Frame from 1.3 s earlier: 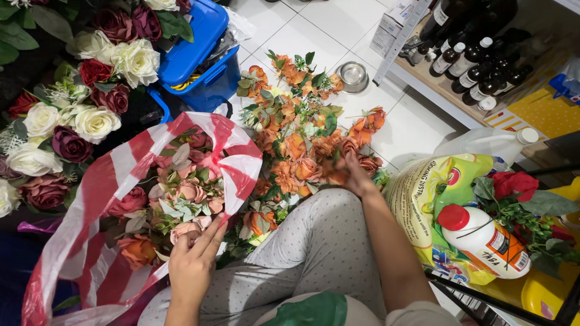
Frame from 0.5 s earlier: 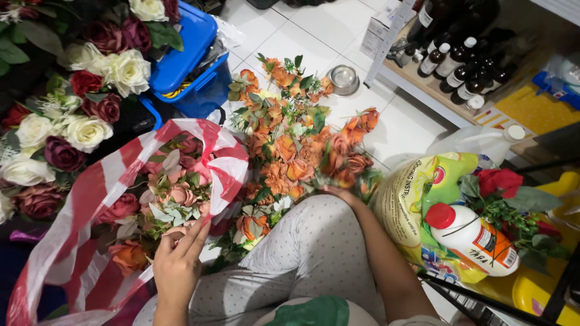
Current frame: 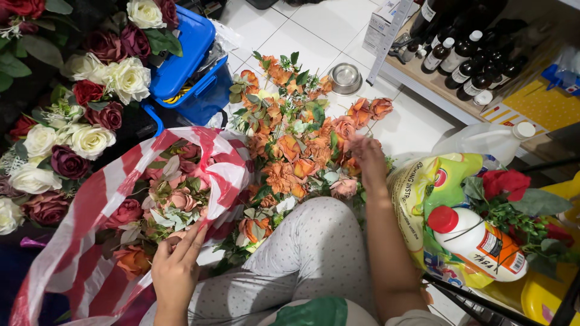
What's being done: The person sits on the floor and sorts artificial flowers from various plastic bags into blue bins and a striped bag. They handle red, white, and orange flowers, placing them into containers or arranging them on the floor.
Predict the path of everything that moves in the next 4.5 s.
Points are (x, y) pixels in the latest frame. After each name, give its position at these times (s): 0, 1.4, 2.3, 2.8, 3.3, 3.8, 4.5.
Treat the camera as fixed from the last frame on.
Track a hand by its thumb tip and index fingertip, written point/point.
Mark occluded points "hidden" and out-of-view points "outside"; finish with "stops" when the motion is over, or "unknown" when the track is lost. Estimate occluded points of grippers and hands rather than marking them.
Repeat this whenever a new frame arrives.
red and white striped plastic bag: (140, 226) (137, 232) (134, 233) (129, 238) (133, 226) (131, 237) (144, 233)
pale pink rose sprig: (343, 187) (270, 169) (266, 183) (299, 139) (304, 131) (306, 150) (274, 176)
left hand: (189, 256)/(203, 224) (180, 271)/(187, 242) (175, 270)/(179, 240) (171, 265)/(180, 233) (173, 258)/(185, 226) (193, 262)/(207, 232) (198, 274)/(206, 249)
right hand: (362, 140)/(354, 138) (267, 181)/(268, 182) (266, 200)/(255, 180) (278, 177)/(278, 151) (288, 147)/(299, 124) (307, 143)/(314, 132) (280, 191)/(274, 182)

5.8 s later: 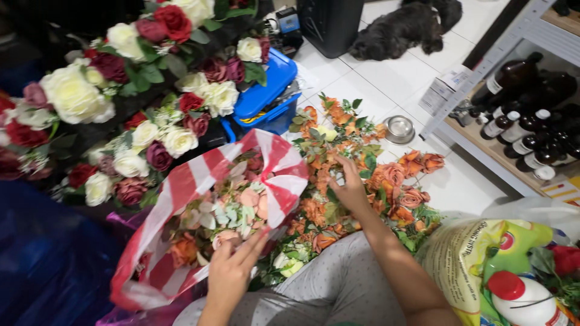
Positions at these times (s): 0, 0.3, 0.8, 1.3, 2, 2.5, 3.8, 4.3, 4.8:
red and white striped plastic bag: (210, 216) (213, 215) (213, 208) (217, 210) (226, 215) (222, 220) (214, 223) (224, 218) (224, 225)
pink blossom sprig: hidden hidden hidden hidden (345, 190) (367, 181) (214, 222) (207, 241) (207, 241)
orange dahlia with leaves: hidden hidden hidden (377, 203) (395, 199) (416, 205) (409, 201) (409, 201) (386, 202)
rust rose with greenery: (411, 197) (411, 197) (411, 197) (423, 192) (424, 197) stops
left hand: (248, 260)/(263, 233) (244, 252)/(261, 224) (244, 245)/(264, 219) (243, 247)/(261, 219) (230, 253)/(246, 225) (239, 255)/(256, 227) (252, 267)/(264, 242) (242, 259)/(261, 231) (236, 263)/(256, 236)
right hand: (327, 179)/(335, 155) (336, 209)/(337, 180) (389, 181)/(394, 167) (400, 190)/(400, 186) (351, 199)/(352, 185) (371, 188)/(379, 181) (262, 223)/(249, 218) (311, 262)/(299, 243) (386, 181)/(387, 174)

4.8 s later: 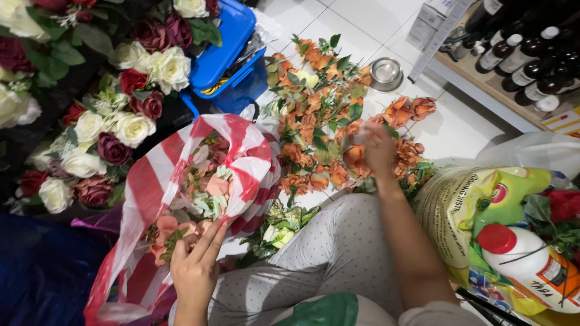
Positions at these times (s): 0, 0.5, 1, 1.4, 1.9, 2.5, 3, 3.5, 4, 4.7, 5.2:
red and white striped plastic bag: (186, 217) (188, 197) (189, 196) (189, 197) (193, 195) (193, 201) (175, 222) (180, 214) (195, 207) (201, 185) (181, 187)
orange dahlia with leaves: (364, 161) (340, 149) (351, 139) (360, 141) (360, 141) (367, 141) (356, 142) (239, 183) (188, 168) stops
rust rose with greenery: (408, 152) (408, 152) (408, 152) (408, 152) (407, 145) (391, 136) (383, 136) (375, 135) stops
left hand: (208, 253)/(223, 224) (209, 244)/(224, 218) (206, 246)/(224, 217) (208, 242)/(225, 216) (214, 244)/(230, 217) (214, 246)/(229, 219) (233, 259)/(242, 234) (244, 259)/(253, 236) (245, 254)/(251, 232) (246, 231)/(257, 206) (252, 247)/(263, 225)
right hand: (366, 136)/(366, 129) (349, 164)/(361, 141) (365, 161)/(374, 143) (368, 178)/(392, 165) (397, 151)/(434, 144) (400, 141)/(407, 136) (364, 141)/(364, 137) (260, 201)/(240, 179) (264, 168)/(255, 141) (264, 172)/(273, 135) (370, 129)/(373, 124)

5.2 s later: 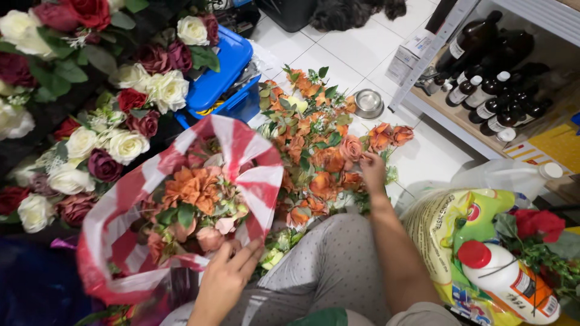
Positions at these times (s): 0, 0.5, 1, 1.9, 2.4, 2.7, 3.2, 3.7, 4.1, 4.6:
red and white striped plastic bag: (181, 208) (181, 204) (176, 200) (178, 206) (165, 210) (166, 207) (175, 208) (165, 207) (173, 209) (173, 207)
small orange flower sprig: hidden (340, 127) (317, 123) (344, 128) (197, 205) (219, 211) stops
orange dahlia with leaves: hidden hidden hidden hidden hidden (309, 141) (308, 154) (262, 154) (203, 163) (203, 163)
left hand: (249, 270)/(261, 247) (250, 250)/(260, 232) (233, 245)/(240, 219) (227, 255)/(232, 231) (231, 256)/(236, 232) (224, 252)/(228, 227) (223, 247)/(231, 221) (244, 249)/(249, 228) (236, 249)/(241, 226) (236, 250)/(238, 228)
right hand: (360, 156)/(363, 152) (372, 143)/(377, 132) (315, 135)/(311, 133) (354, 131)/(355, 128) (255, 168)/(238, 178) (306, 139)/(304, 134) (310, 149)/(313, 151) (280, 155)/(275, 143) (293, 156)/(294, 153) (314, 150)/(312, 151)

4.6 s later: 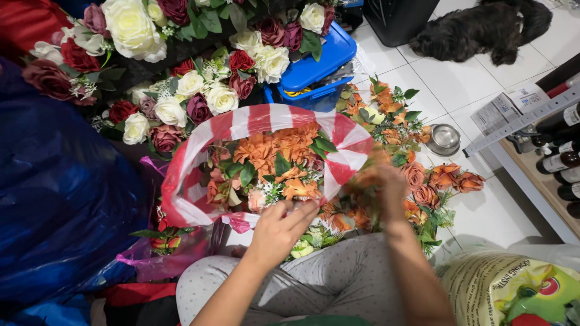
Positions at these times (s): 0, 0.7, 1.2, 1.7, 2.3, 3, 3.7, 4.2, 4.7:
red and white striped plastic bag: (267, 165) (270, 168) (274, 160) (270, 162) (274, 167) (282, 165) (263, 155) (255, 155) (254, 155)
round orange dahlia: (370, 177) (215, 135) stops
orange dahlia with leaves: hidden hidden (341, 217) (335, 217) (403, 193) (271, 156) (210, 166) stops
orange rose sprig: hidden hidden hidden hidden hidden (349, 233) (348, 219) (355, 209) (371, 210)
left hand: (304, 225)/(315, 207) (307, 221)/(315, 206) (285, 217)/(293, 202) (284, 217)/(292, 204) (291, 216)/(294, 210) (295, 220)/(300, 208) (285, 205)/(292, 194) (273, 199)/(286, 186) (274, 196)/(287, 187)
right hand: (384, 169)/(381, 169) (328, 214)/(313, 189) (354, 172)/(353, 170) (330, 210)/(331, 206) (418, 180)/(419, 174) (269, 138)/(268, 132) (358, 194)/(356, 189) (352, 202)/(352, 191) (379, 187)/(381, 180)

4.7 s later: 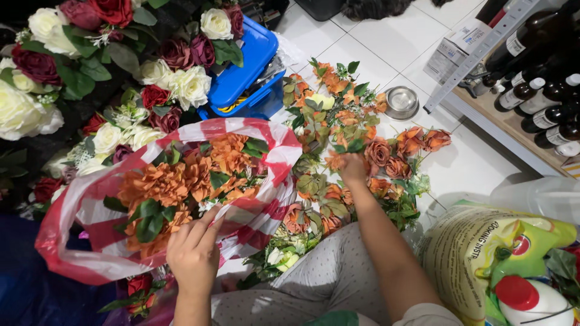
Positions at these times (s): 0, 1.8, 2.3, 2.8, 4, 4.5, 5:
red and white striped plastic bag: (172, 197) (165, 182) (170, 185) (174, 188) (208, 192) (192, 189) (190, 196)
bunch of orange flowers: (343, 158) (332, 80) (315, 104) (309, 104) (216, 185) (223, 179) (212, 198)
left hand: (211, 230)/(220, 216) (207, 224)/(206, 215) unknown
right hand: (342, 164)/(341, 156) (324, 89)/(327, 62) (325, 113)/(324, 113) (300, 121)/(309, 100) (227, 208)/(216, 193) (249, 195)/(251, 187) (241, 202)/(224, 187)

